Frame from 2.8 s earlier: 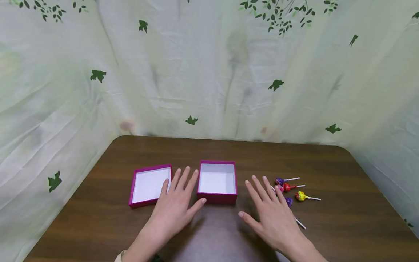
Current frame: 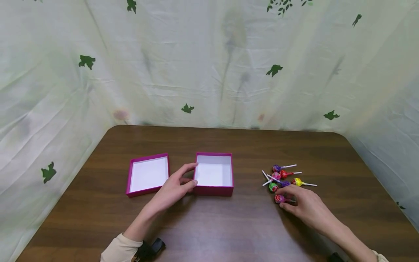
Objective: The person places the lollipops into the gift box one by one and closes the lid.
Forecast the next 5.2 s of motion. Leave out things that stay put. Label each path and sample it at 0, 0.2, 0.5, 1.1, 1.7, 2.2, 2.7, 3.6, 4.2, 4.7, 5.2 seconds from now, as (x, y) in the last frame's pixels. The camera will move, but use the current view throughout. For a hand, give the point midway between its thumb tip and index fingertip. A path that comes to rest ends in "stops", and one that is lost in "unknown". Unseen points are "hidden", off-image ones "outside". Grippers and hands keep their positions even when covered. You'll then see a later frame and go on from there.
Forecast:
pink lollipop: (281, 199) (279, 198) (272, 195) (254, 185) (240, 176) (225, 168) (214, 164) (203, 165) (201, 167) stops
right hand: (271, 200) (270, 199) (264, 196) (247, 185) (233, 176) (219, 170) (207, 165) (196, 166) (194, 167) (195, 168) (195, 165)

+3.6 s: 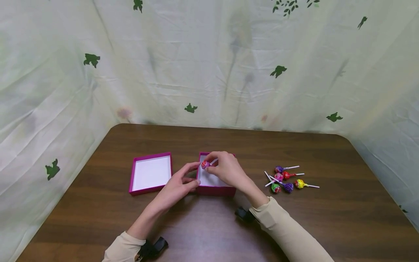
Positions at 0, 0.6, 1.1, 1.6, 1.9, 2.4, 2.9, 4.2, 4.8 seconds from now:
right hand: (199, 166) (197, 166) (198, 168) (198, 164) (203, 165) (218, 170) (245, 173) (272, 169) (271, 170)

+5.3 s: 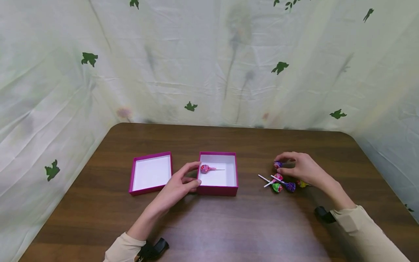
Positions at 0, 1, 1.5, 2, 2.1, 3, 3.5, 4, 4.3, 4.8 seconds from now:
purple lollipop: (279, 164) (261, 163) (250, 163) (231, 167) (225, 167) (205, 170) stops
right hand: (270, 166) (252, 165) (241, 166) (222, 169) (217, 169) (198, 173) (196, 174) (198, 172) stops

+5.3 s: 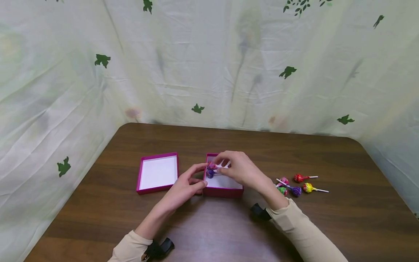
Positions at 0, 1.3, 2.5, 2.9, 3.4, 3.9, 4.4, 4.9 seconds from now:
purple lollipop: (295, 191) (295, 191) (296, 190) (294, 187) (288, 181) (282, 178) (275, 176) (267, 173)
right hand: (210, 168) (267, 176) (288, 192) (285, 189) (281, 183) (272, 180) (264, 178) (258, 176)

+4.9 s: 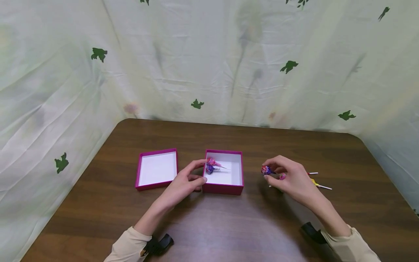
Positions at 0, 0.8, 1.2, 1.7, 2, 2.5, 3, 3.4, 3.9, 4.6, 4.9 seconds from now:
purple lollipop: (267, 170) (253, 165) (237, 165) (221, 167) (215, 170) (209, 174) stops
right hand: (258, 173) (244, 169) (228, 168) (214, 169) (208, 174) (202, 176) (205, 175) (205, 175) (206, 171) (226, 173) (244, 173)

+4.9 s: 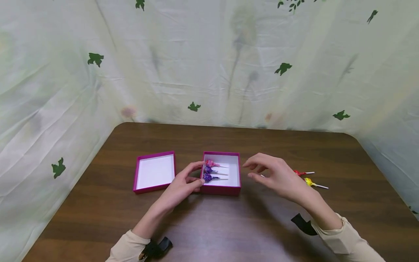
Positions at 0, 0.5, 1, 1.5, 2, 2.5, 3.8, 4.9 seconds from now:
pink lollipop: (279, 178) (279, 178) (279, 178) (277, 179) (272, 176) (269, 174) (258, 169) (227, 165)
right hand: (240, 173) (268, 174) (276, 176) (268, 176) (264, 175) (261, 174) (250, 171) (221, 168)

